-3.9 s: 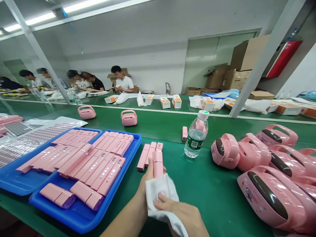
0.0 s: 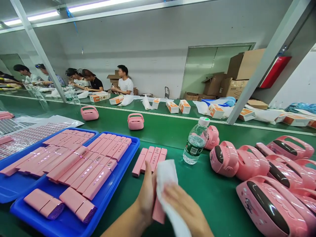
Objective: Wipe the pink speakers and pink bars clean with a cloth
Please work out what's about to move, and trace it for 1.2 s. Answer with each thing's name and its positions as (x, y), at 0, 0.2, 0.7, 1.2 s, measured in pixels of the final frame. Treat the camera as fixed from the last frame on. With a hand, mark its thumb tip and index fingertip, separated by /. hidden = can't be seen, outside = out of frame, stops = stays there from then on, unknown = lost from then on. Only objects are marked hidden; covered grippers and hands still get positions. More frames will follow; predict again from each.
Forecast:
white cloth: (168, 188) (198, 184) (171, 192) (195, 186)
pink bar: (160, 201) (167, 200) (165, 186) (177, 200)
left hand: (152, 159)/(177, 172) (169, 169)/(179, 190) (163, 167)/(175, 178) (174, 177)/(182, 183)
right hand: (174, 214)/(167, 193) (210, 181)/(203, 174) (166, 220)/(160, 196) (193, 192)/(185, 173)

